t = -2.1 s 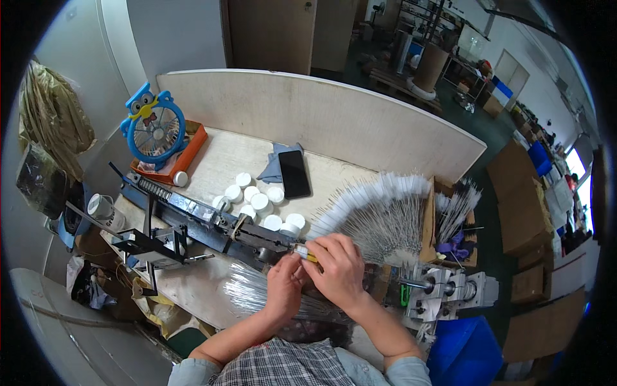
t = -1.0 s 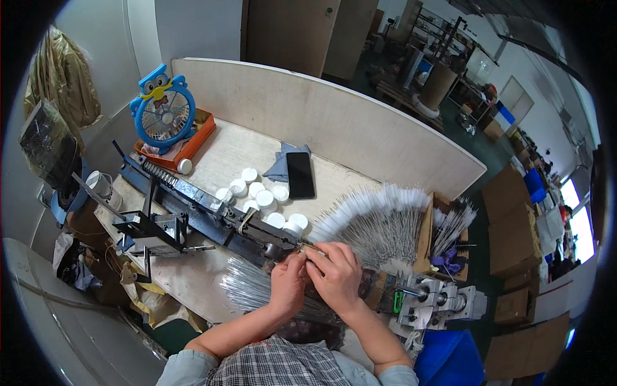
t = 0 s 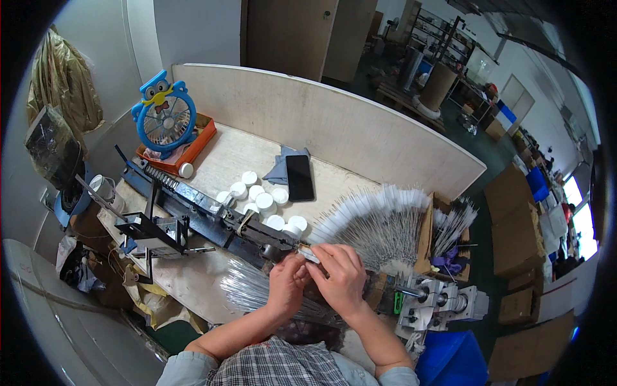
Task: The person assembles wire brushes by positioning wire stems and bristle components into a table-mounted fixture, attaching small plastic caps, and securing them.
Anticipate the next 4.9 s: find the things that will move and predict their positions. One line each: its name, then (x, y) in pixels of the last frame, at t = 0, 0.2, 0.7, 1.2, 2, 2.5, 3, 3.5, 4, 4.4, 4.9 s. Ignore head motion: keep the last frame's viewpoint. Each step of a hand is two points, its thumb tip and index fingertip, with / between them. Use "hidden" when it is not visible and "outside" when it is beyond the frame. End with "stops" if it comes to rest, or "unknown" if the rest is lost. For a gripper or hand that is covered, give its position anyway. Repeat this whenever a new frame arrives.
small yellow bristle clip: (308, 248) (310, 248) (306, 249) (306, 263) stops
white-wrapped clamp lever: hidden hidden hidden hidden (291, 279) (291, 279) (285, 270) (256, 257) stops
wire brush stem: (374, 275) (370, 274) (360, 271) (349, 267) (349, 267) (349, 267) (349, 267) (349, 267) (352, 256) hidden hidden
wire brush stem: hidden hidden hidden hidden hidden hidden (323, 300) (397, 287) (360, 287) (369, 282) (341, 262)
left hand: (298, 259)/(302, 260) (302, 259)/(303, 255) (291, 253)/(304, 257) (280, 249)/(302, 255) (182, 264)/(187, 258) (149, 273)/(158, 272) (286, 255)/(301, 265) (352, 314)/(353, 302) (365, 277)/(374, 265) (268, 295)/(271, 286) (268, 276)/(274, 278)
right hand: (312, 265)/(316, 249) (317, 267)/(319, 255) (307, 263)/(312, 248) (330, 274)/(335, 263) (313, 305)/(314, 297) (338, 308)/(334, 306) (354, 314)/(349, 303) (431, 274)/(430, 263) (379, 300)/(381, 294) (387, 286)/(387, 281) (300, 253)/(303, 250)

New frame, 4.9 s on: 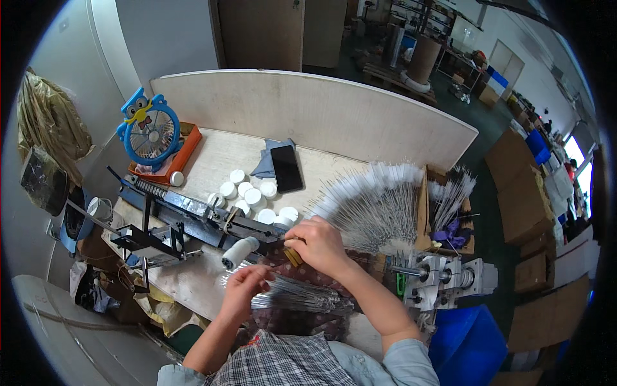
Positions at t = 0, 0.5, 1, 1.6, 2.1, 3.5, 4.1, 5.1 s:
small yellow bristle clip: (292, 257) (292, 257) (297, 264) (302, 271) (336, 254) (300, 239) (296, 236) (295, 256)
white-wrapped clamp lever: (239, 253) (283, 272) (275, 265) (278, 269) stops
white bristle tuft: hidden hidden hidden hidden (324, 253) (285, 239) (287, 241) (303, 244)
left hand: (261, 270)/(268, 271) (288, 265)/(274, 278) (282, 273)/(274, 266) (189, 260)/(194, 261) (322, 257)/(328, 257) (289, 246)/(293, 248) (290, 243)/(294, 250) (276, 262)/(285, 257)
right hand: (288, 243)/(291, 239) (290, 241)/(291, 238) (293, 266)/(294, 258) (310, 274)/(310, 266) (347, 257)/(346, 248) (303, 253)/(301, 240) (305, 252)/(304, 237) (324, 277)/(325, 268)

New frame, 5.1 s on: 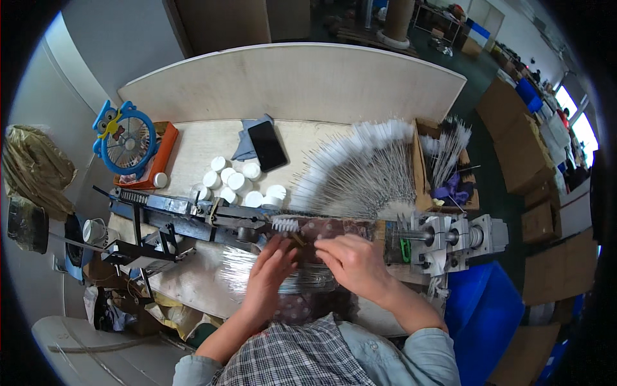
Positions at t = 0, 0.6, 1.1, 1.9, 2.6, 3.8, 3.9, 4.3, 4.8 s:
white-wrapped clamp lever: (273, 255) (273, 255) (294, 260) (224, 247) stops
wire brush stem: (333, 229) (333, 229) (333, 229) (335, 223) (339, 213) (340, 208) (342, 204) hidden hidden
wire brush stem: hidden (313, 265) (329, 265) (384, 214) (379, 215) (383, 210) (384, 213) (342, 243) (325, 227)
white bristle tuft: (285, 225) (285, 225) (285, 225) (304, 223) hidden hidden hidden hidden hidden
left hand: (270, 249)/(280, 240) (143, 284)/(152, 285) (292, 249)/(300, 250) (368, 238)/(369, 231) (365, 230)/(372, 222) (357, 222)/(365, 213) (359, 215)/(365, 208) (309, 262)/(316, 252) (227, 244)/(242, 243)
right hand: (321, 257)/(321, 248) (342, 269)/(341, 264) (348, 269)/(343, 263) (390, 214)/(392, 207) (390, 214)/(393, 211) (393, 213)/(398, 207) (393, 213)/(396, 209) (357, 239)/(360, 233) (277, 226)/(278, 223)

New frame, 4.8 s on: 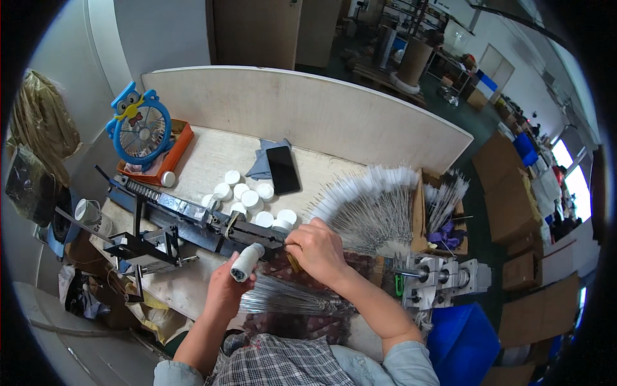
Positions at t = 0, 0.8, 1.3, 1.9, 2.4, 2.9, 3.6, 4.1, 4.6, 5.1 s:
small yellow bristle clip: (293, 261) (294, 258) (301, 271) (337, 261) (306, 245) (304, 249) (300, 243) (300, 241) (305, 254) (305, 254)
white-wrapped clamp lever: (247, 262) (278, 267) (282, 274) stops
white bristle tuft: hidden hidden hidden (324, 259) (297, 247) (297, 247) (300, 249) (300, 249) (305, 250) (305, 250)
left hand: (238, 257)/(251, 258) (294, 279)/(289, 269) (180, 263)/(187, 265) (321, 260)/(327, 262) (292, 252)/(298, 254) (280, 247)/(299, 252) (295, 252)/(299, 253) (299, 251)/(303, 250) (269, 249)/(291, 255) (260, 277)/(261, 263)
right hand: (290, 247)/(292, 245) (298, 264)/(303, 256) (308, 275)/(310, 267) (348, 263)/(347, 254) (310, 247)/(312, 244) (299, 256)/(301, 240) (307, 257)/(307, 244) (311, 259)/(310, 247) (325, 264)/(327, 256) (329, 298)/(330, 295)

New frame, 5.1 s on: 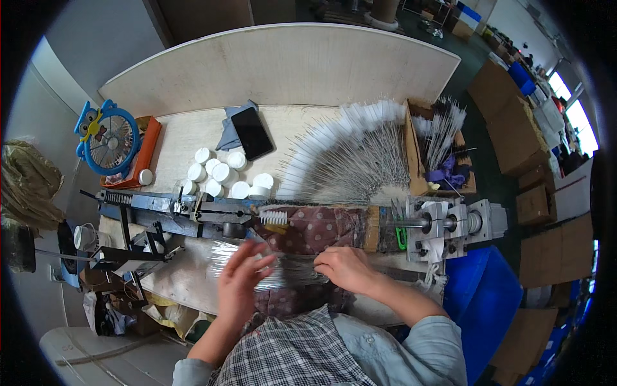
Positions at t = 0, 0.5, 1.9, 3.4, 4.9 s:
small yellow bristle clip: (276, 228) (276, 228) (276, 228) (279, 241) (301, 218)
wire brush stem: (323, 220) (323, 220) (310, 210) hidden hidden
wire brush stem: hidden (309, 257) (350, 223) (323, 217) (323, 217)
left hand: (240, 257)/(242, 241) (132, 289)/(142, 289) (332, 232)/(342, 217) (170, 259)/(179, 258) (225, 253)/(232, 254)
right hand: (321, 265)/(322, 261) (348, 260)/(341, 256) (361, 227)/(362, 221) (287, 243)/(293, 236) (320, 220)/(318, 210)

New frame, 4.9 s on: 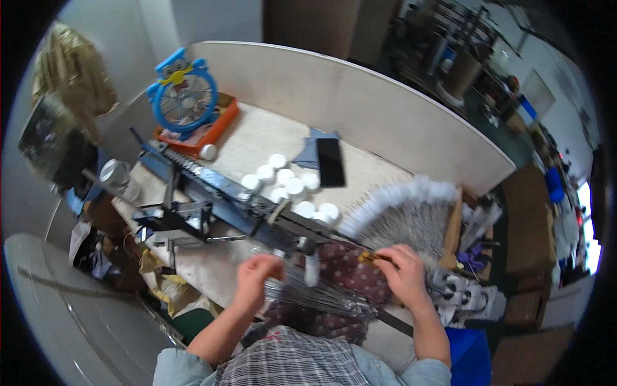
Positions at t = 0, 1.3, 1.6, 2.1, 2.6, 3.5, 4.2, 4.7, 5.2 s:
small yellow bristle clip: (368, 257) (350, 249) (351, 245) (346, 242) (344, 241) (341, 241) (346, 240) (350, 257) (350, 257)
wire brush stem: (374, 257) (374, 257) (378, 261) (378, 260) (379, 259) (381, 261) (383, 260) (392, 264) (392, 264)
white bristle tuft: (279, 255) (338, 243) (335, 244) (334, 245) (338, 246) (341, 248) stops
left hand: (275, 261)/(280, 263) (332, 247)/(341, 257) (312, 238)/(335, 250) (334, 249)/(336, 252) (335, 249)/(334, 256) (318, 246)/(334, 248) (332, 249)/(340, 248) (315, 246)/(335, 249) (191, 252)/(200, 251)
right hand: (378, 263)/(380, 254) (350, 246)/(350, 243) (344, 254)/(349, 242) (348, 259)/(349, 246) (348, 257)/(349, 245) (340, 256)/(347, 238) (350, 261)/(355, 248) (366, 274)/(371, 266) (354, 299)/(357, 290)

